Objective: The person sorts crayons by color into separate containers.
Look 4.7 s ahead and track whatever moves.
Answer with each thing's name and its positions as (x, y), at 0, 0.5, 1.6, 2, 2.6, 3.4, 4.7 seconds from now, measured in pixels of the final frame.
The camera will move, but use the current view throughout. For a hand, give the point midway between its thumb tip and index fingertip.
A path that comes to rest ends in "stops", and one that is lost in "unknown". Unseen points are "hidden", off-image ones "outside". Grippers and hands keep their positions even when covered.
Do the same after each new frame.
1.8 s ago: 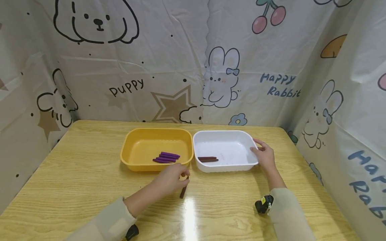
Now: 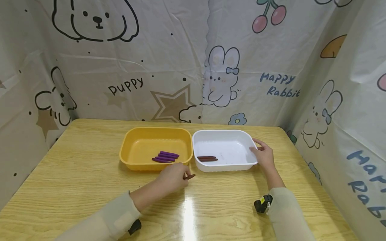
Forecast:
brown crayon: (188, 177) (193, 163) (209, 144) (210, 143) (210, 148) (209, 153) (207, 156)
left hand: (188, 179) (193, 166) (208, 146) (210, 144) (208, 148) (206, 153) (212, 150)

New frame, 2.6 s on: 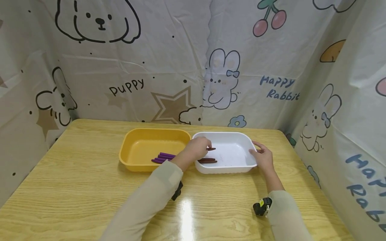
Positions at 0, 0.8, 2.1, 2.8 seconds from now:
brown crayon: (210, 149) (209, 155) (207, 157) (207, 157)

